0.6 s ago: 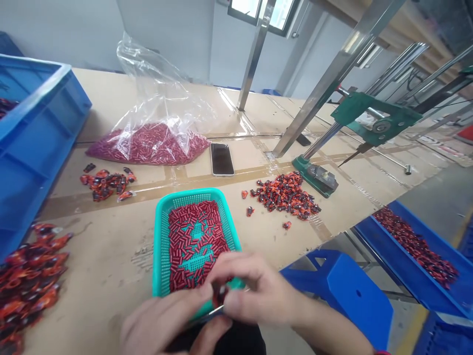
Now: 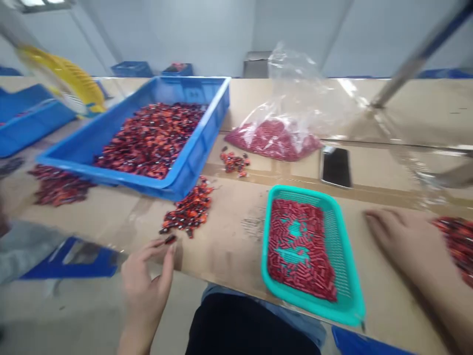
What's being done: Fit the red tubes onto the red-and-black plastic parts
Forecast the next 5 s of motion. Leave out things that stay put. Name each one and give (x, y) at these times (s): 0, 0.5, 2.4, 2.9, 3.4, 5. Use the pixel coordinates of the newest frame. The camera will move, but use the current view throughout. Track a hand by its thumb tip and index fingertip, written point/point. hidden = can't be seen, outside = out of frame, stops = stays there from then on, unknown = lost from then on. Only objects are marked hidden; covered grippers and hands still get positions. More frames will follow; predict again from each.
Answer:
left hand: (169, 248)/(159, 249) (172, 248)/(173, 239) unknown
right hand: (366, 210)/(363, 217) (301, 259)/(290, 246) (293, 351)/(274, 340) unknown

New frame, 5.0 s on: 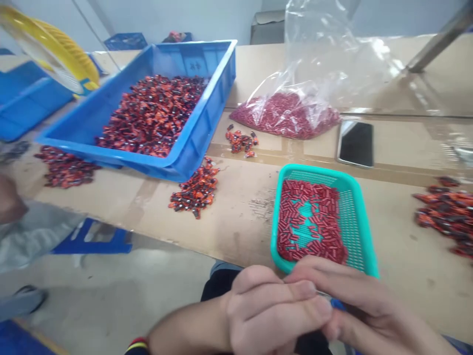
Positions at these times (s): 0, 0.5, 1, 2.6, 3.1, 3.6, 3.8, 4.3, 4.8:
red-and-black plastic part: hidden (191, 219) (217, 229) (308, 302) hidden hidden hidden hidden hidden
red-and-black plastic part: hidden hidden (192, 219) (192, 219) (196, 226) (201, 232) (232, 241) (268, 257) (290, 266)
left hand: (304, 328)/(322, 302) (212, 218)/(199, 214) (208, 230)/(214, 224) (292, 290)/(303, 293) (211, 235)/(217, 226) (204, 233)/(206, 226) (237, 244)/(230, 241) (268, 263)/(261, 260) (287, 273)/(279, 272)

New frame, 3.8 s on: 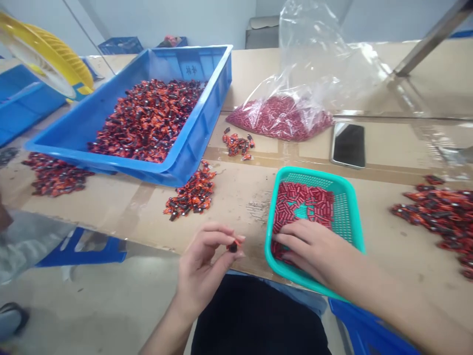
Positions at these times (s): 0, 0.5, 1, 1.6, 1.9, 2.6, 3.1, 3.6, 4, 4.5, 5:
red-and-black plastic part: (233, 247) (270, 262) (294, 271) (298, 278) (298, 277) (279, 218) (293, 248) (305, 259) (308, 262) (305, 266) (248, 184)
small red tube: hidden hidden (300, 274) (330, 258) (328, 245) (314, 235) (312, 238) stops
left hand: (238, 249)/(231, 246) (270, 268)/(264, 265) (290, 277)/(282, 278) (299, 285)/(285, 290) (301, 286)/(292, 290) (276, 231)/(282, 218) (289, 257)/(284, 251) (288, 264)/(281, 275) (296, 267)/(282, 285) (299, 271)/(281, 287) (251, 187)/(246, 185)
right hand: (285, 248)/(277, 243) (292, 242)/(294, 246) (314, 280)/(307, 281) (341, 265)/(339, 263) (337, 252)/(335, 250) (326, 242)/(322, 246) (325, 244)/(320, 245) (323, 243)/(318, 244) (320, 243)/(317, 243) unknown

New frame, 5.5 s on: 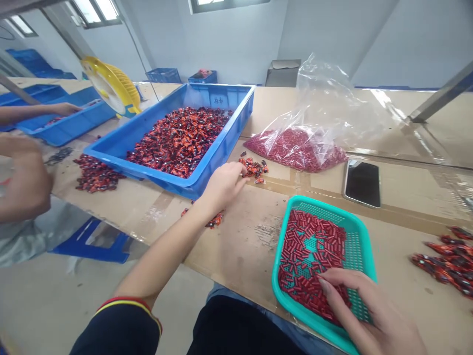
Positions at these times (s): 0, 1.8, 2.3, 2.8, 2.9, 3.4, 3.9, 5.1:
red-and-black plastic part: hidden (237, 208) (237, 208) (256, 228) (262, 234) (307, 281) (322, 302) hidden
right hand: (330, 287)/(325, 283) outside/(309, 323) unknown

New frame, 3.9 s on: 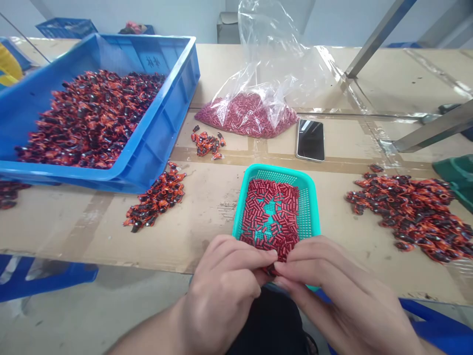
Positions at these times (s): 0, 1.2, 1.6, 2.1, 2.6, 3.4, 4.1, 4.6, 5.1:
red-and-black plastic part: hidden hidden hidden (257, 257) (271, 269) (274, 272) hidden hidden hidden
left hand: (261, 269)/(259, 298) (186, 185)/(186, 187) (220, 221)/(221, 223) (253, 263)/(257, 258) (253, 272)/(250, 310) (260, 274)/(260, 313) unknown
right hand: (284, 270)/(282, 279) (303, 250)/(292, 236) (283, 237)/(288, 249) (284, 265)/(282, 265) (282, 273)/(287, 287) (283, 279)/(296, 296) (278, 318)/(261, 307) unknown

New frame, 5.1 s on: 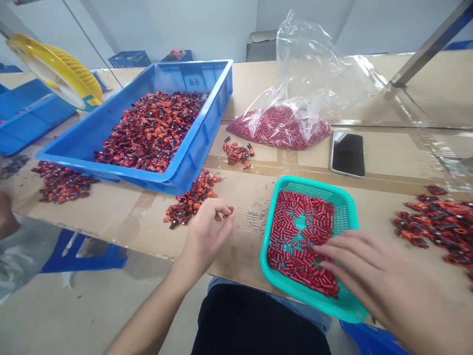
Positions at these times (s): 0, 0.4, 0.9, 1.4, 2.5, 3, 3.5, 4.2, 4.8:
red-and-black plastic part: (228, 211) (253, 236) (279, 268) (298, 294) (320, 306) hidden hidden hidden hidden
red-and-black plastic part: hidden hidden hidden hidden hidden hidden hidden (258, 240) (280, 278)
left hand: (229, 213)/(229, 215) (259, 241)/(259, 232) (277, 269)/(286, 254) (287, 287)/(293, 292) (290, 299)/(310, 310) (333, 339)/(337, 337) (207, 193)/(219, 195) (265, 248)/(271, 237) (286, 285)/(291, 270)
right hand: (331, 262)/(324, 252) (314, 252)/(318, 262) (318, 279)/(301, 275) (302, 297)/(317, 313) (330, 325)/(289, 313) (335, 328)/(289, 311) unknown

